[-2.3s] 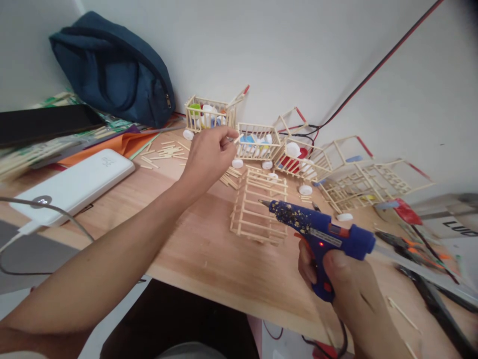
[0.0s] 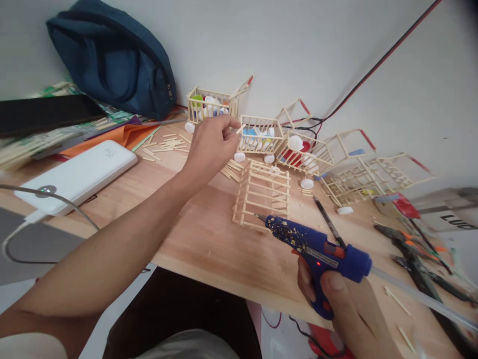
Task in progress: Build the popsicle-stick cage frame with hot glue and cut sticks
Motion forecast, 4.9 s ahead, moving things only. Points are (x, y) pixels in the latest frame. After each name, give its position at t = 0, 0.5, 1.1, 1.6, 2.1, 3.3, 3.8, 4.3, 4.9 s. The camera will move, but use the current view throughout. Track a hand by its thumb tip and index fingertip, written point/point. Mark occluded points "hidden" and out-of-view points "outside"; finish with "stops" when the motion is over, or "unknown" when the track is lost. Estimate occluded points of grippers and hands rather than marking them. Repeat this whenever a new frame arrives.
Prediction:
blue hot glue gun: (319, 250) (316, 250) (315, 251) (315, 251) (314, 251) (321, 231) (315, 233) (317, 234) hidden
right hand: (322, 274)/(309, 292) (318, 271)/(305, 290) (319, 273)/(299, 283) (316, 272)/(309, 294) (316, 273)/(296, 275) (328, 250)/(310, 275) (319, 253)/(307, 283) (318, 254)/(306, 283) unknown

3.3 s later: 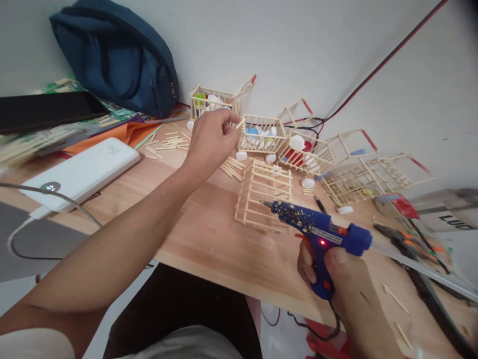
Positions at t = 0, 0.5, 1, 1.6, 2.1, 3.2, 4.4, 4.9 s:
blue hot glue gun: (323, 229) (316, 231) (318, 232) hidden hidden (310, 206) (349, 228) hidden
right hand: (329, 248)/(311, 272) (321, 250)/(308, 280) (319, 251)/(307, 280) unknown

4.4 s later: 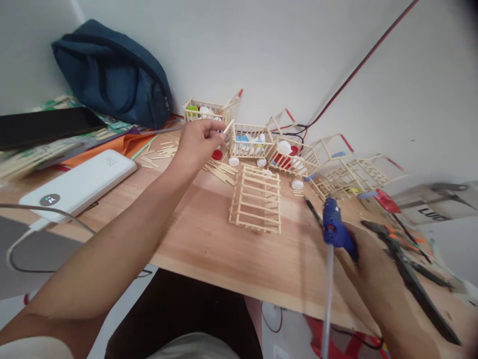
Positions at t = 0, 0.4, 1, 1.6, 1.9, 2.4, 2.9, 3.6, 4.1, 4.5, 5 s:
blue hot glue gun: (335, 225) hidden hidden (382, 266) stops
thin wooden stick: (226, 130) (225, 136) (233, 195) (247, 227) (249, 208) (248, 197) (251, 194) (252, 194) (256, 193) (251, 193) (249, 193)
left hand: (224, 137)/(229, 131) (227, 136)/(227, 134) (246, 189)/(237, 179) (266, 225)/(247, 207) (261, 208)/(248, 197) (254, 195)/(249, 190) (257, 190)/(251, 185) (232, 206)/(234, 200) (225, 211)/(228, 206) (228, 215)/(228, 209) (241, 217)/(231, 210)

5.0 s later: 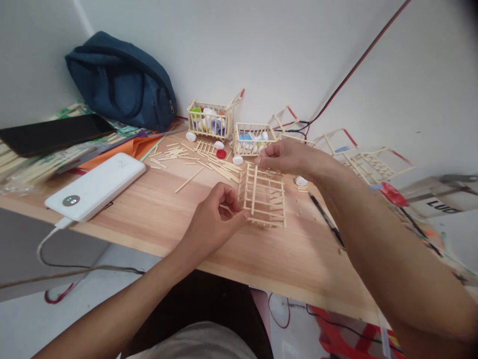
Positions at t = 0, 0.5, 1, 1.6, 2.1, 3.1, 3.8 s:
left hand: (247, 212)/(237, 206) (249, 211)/(239, 205) (242, 203)/(254, 193) (241, 199)/(259, 187) (249, 205)/(263, 190) (227, 181)/(256, 178) (231, 179)/(260, 181)
right hand: (256, 165)/(267, 169) (256, 166)/(262, 171) (256, 166)/(264, 170) (297, 174)/(289, 170) (287, 202)/(282, 179) (262, 229)/(253, 206) (259, 227)/(250, 204)

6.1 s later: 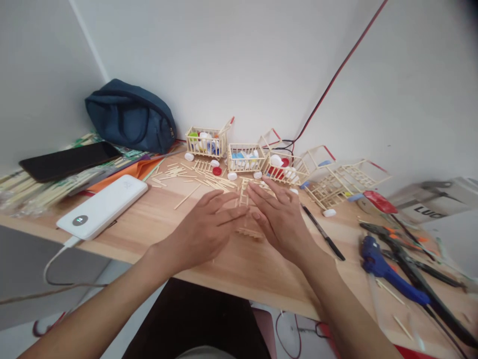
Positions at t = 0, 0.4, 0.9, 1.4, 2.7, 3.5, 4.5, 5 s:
thin wooden stick: (187, 196) (187, 196) (187, 196) (189, 196) (218, 245) (275, 287) (214, 143) (203, 134)
left hand: (231, 225)/(252, 219) (242, 240)/(256, 225) (185, 194)/(188, 194) (182, 198)/(181, 203) (218, 246)/(216, 244) (289, 290)/(272, 302) (221, 146)/(216, 148) (211, 136)/(207, 137)
right hand: (255, 211)/(245, 190) (254, 211)/(246, 192) (257, 219)/(248, 197) (255, 228)/(247, 202) (292, 251)/(278, 239) (279, 265)/(278, 284) (393, 274)/(385, 261) (386, 271)/(383, 262)

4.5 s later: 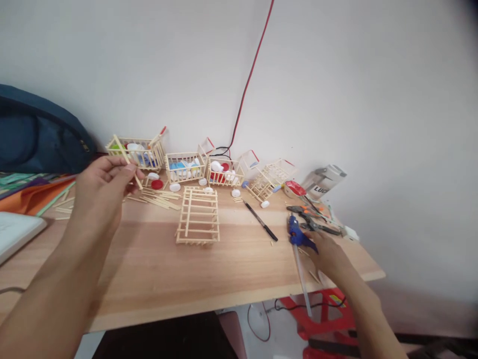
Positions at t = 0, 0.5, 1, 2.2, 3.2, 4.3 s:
blue hot glue gun: (300, 236) (301, 235) (332, 221) (239, 203) stops
thin wooden stick: (128, 162) (116, 153) (159, 165) (168, 174) (173, 173) (172, 173)
left hand: (144, 162)/(138, 165) (127, 152)/(123, 154) (165, 168)/(161, 168) (171, 181)/(171, 181) (176, 183)/(175, 183) (175, 181)/(174, 183)
right hand: (308, 242)/(304, 233) (305, 241)/(303, 235) (318, 228)/(311, 222) (239, 211)/(235, 227) (237, 211)/(237, 229) (238, 214)/(242, 234)

